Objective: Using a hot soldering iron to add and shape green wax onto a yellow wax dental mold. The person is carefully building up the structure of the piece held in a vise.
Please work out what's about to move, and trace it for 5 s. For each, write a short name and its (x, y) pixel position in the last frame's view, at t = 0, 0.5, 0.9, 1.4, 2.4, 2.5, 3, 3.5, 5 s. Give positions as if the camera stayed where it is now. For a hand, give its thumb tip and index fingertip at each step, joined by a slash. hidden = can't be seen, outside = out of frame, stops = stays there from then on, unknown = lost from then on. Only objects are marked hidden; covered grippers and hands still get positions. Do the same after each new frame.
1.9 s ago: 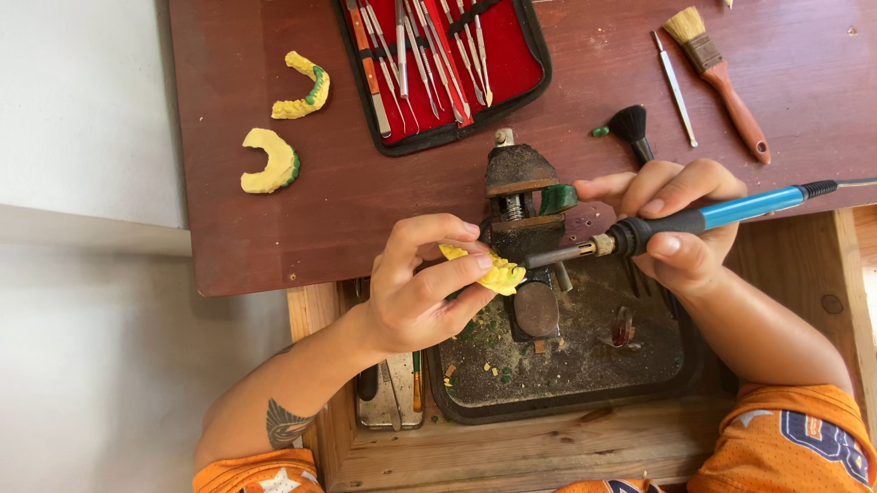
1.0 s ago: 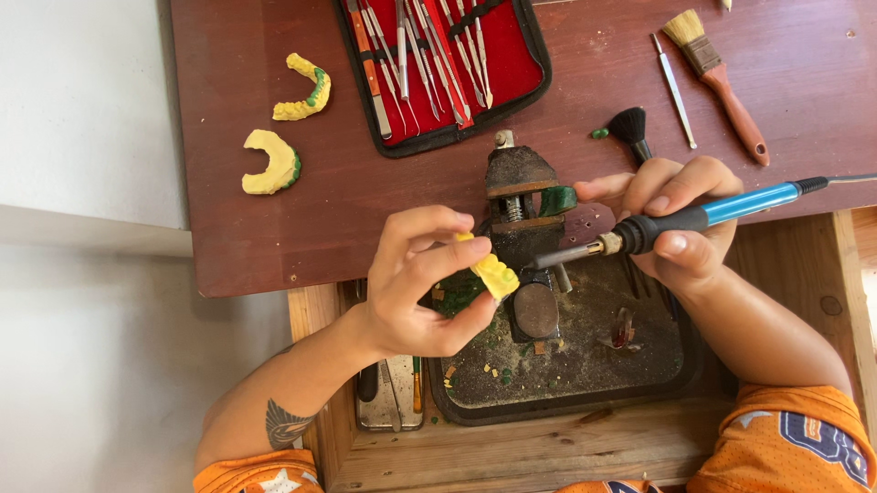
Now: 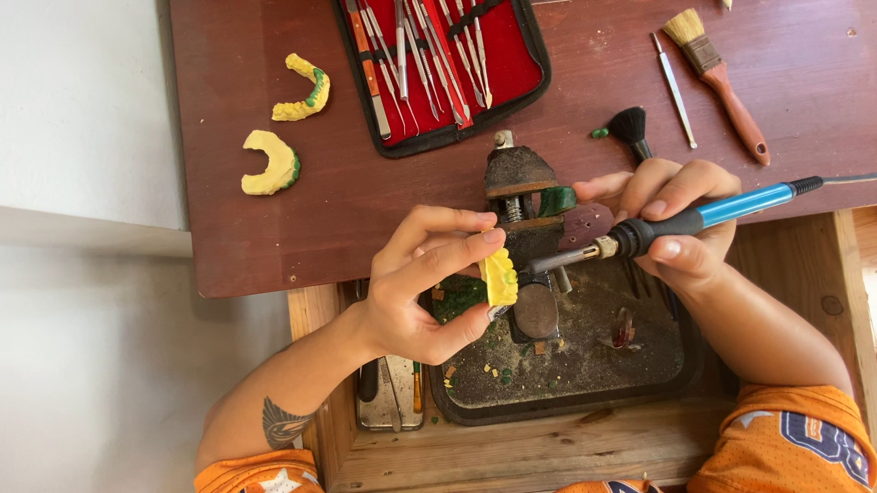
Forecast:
left hand: (488, 295)/(492, 238) (488, 294)/(492, 239) (488, 293)/(492, 240) (487, 294)/(493, 240) (489, 294)/(492, 240) (490, 296)/(490, 238) (463, 319)/(492, 238) (457, 304)/(497, 232) (459, 302)/(499, 231)
right hand: (662, 248)/(655, 219) (661, 247)/(657, 218) (662, 248)/(656, 217) (660, 247)/(654, 216) (664, 248)/(658, 219) (665, 249)/(659, 220) (661, 263)/(660, 224) stops

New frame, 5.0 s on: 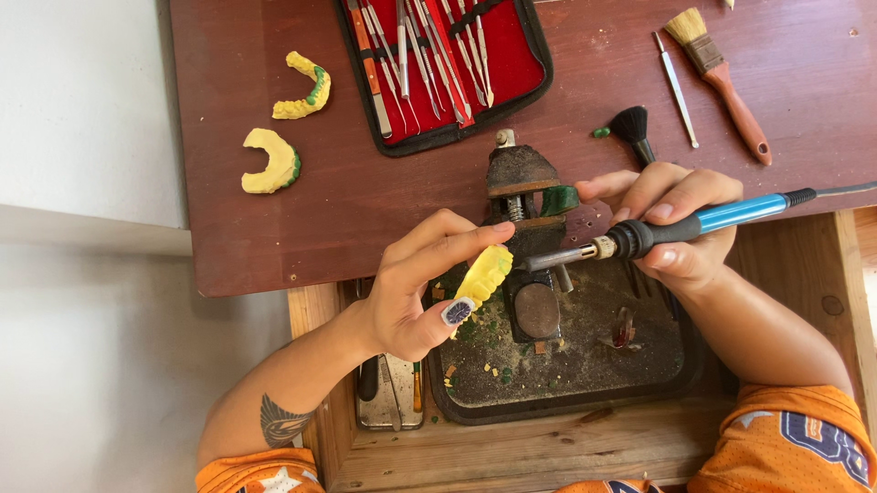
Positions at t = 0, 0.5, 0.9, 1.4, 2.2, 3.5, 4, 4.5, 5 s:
yellow dental mold: (485, 275) (483, 281) (491, 256) (499, 257) (498, 257) (498, 258) (496, 262) (498, 278) (501, 282)
blue soldering iron: (674, 230) (699, 204) (732, 146) (732, 145) (731, 145) (731, 146) (732, 169) (693, 235) (693, 240)
left hand: (460, 302)/(500, 230) (463, 311)/(496, 233) (486, 280)/(478, 224) (495, 274)/(493, 233) (496, 272)/(491, 235) (495, 272)/(493, 235) (494, 283)/(487, 236) (495, 304)/(488, 247) (507, 311)/(491, 253)
right hand: (656, 260)/(659, 222) (691, 226)/(687, 181) (729, 158)/(719, 135) (714, 156)/(707, 141) (715, 155)/(706, 141) (716, 154)/(706, 140) (724, 186)/(711, 158) (673, 260)/(669, 225) (673, 268)/(668, 229)

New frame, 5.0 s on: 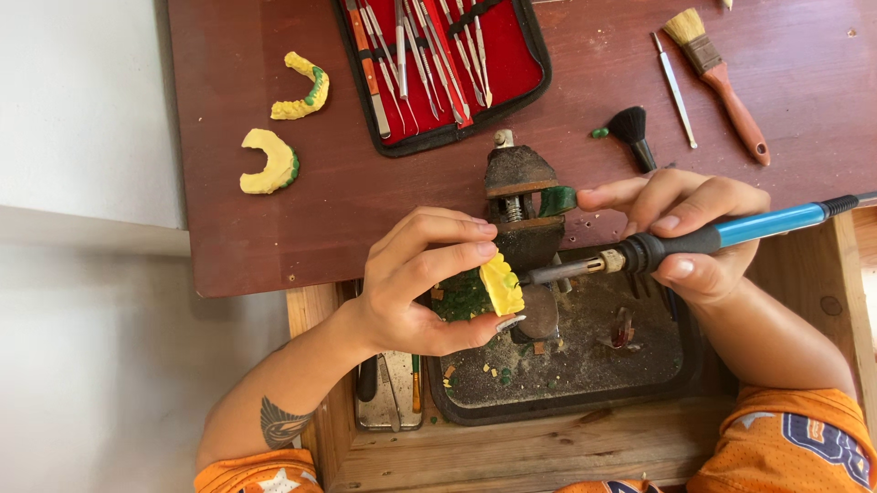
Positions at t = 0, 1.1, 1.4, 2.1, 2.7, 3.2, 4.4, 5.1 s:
blue soldering iron: (692, 241) (693, 239) (691, 237) (692, 238) (693, 238) (696, 237) (728, 145) (735, 154)
left hand: (506, 312)/(490, 254) (505, 314)/(488, 256) (505, 316)/(488, 257) (508, 313)/(488, 256) (504, 314)/(490, 256) (504, 315)/(490, 257) (491, 299)/(482, 240) (496, 292)/(490, 247)
right hand: (672, 269)/(667, 230) (677, 261)/(670, 229) (671, 261)/(669, 228) (672, 261)/(668, 229) (675, 261)/(669, 229) (676, 260)/(672, 228) (720, 166)/(714, 133) (723, 173)/(713, 149)

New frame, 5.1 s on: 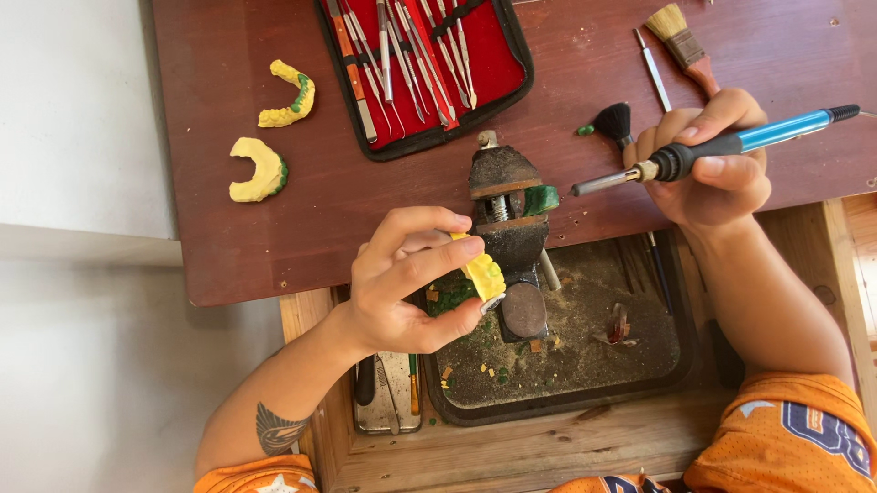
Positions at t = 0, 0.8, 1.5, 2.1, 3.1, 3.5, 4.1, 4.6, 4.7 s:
yellow dental mold: (481, 271) (473, 264) (501, 250) (490, 283) (485, 272) stops
left hand: (483, 293)/(474, 248) (474, 279)/(469, 245) (495, 278)/(507, 227) (492, 301)/(488, 261) (485, 291)/(478, 249) stops

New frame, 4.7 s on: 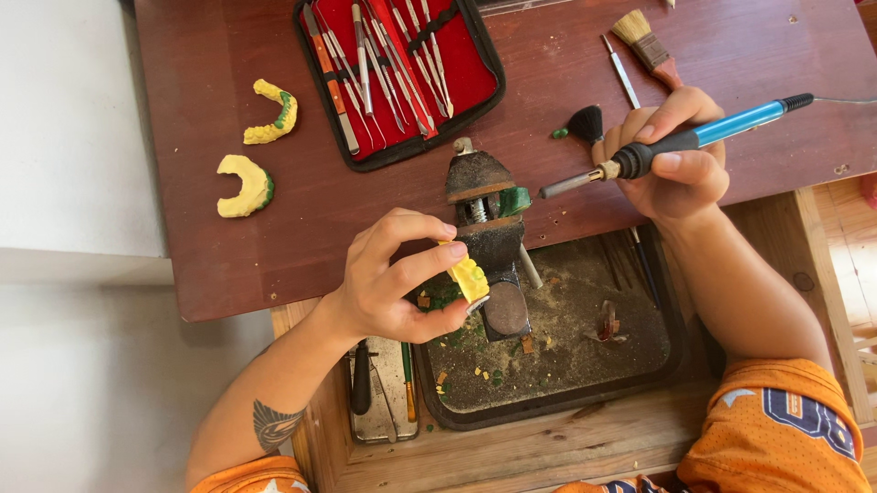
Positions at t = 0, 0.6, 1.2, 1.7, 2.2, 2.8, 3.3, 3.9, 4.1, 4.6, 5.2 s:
blue soldering iron: (674, 144) (652, 216) (632, 226) stops
right hand: (661, 162)/(651, 141) (640, 245)/(633, 211) (617, 249)/(611, 219) (617, 248)/(610, 219) (616, 243)/(610, 218) stops

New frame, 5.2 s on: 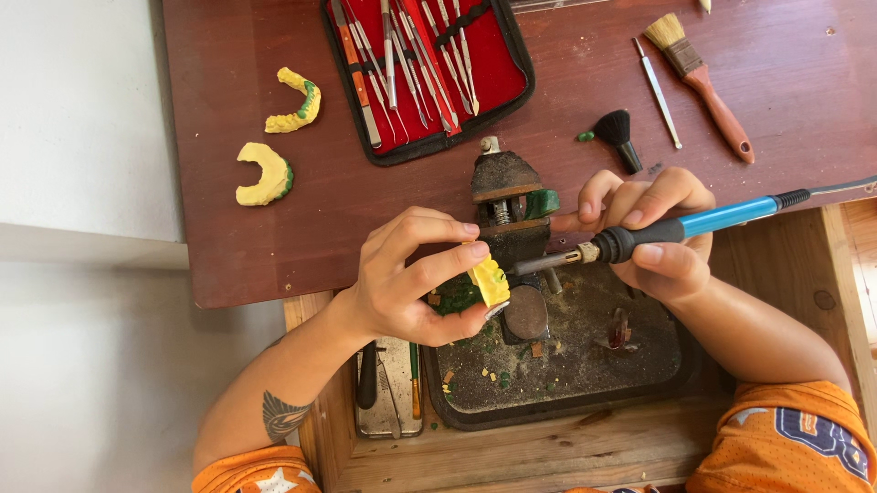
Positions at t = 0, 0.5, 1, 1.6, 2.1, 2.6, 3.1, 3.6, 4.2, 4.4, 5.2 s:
yellow dental mold: (489, 279) (481, 281) (473, 285) stops
left hand: (489, 297)/(481, 253) (467, 305)/(484, 245) (437, 313)/(489, 244) stops

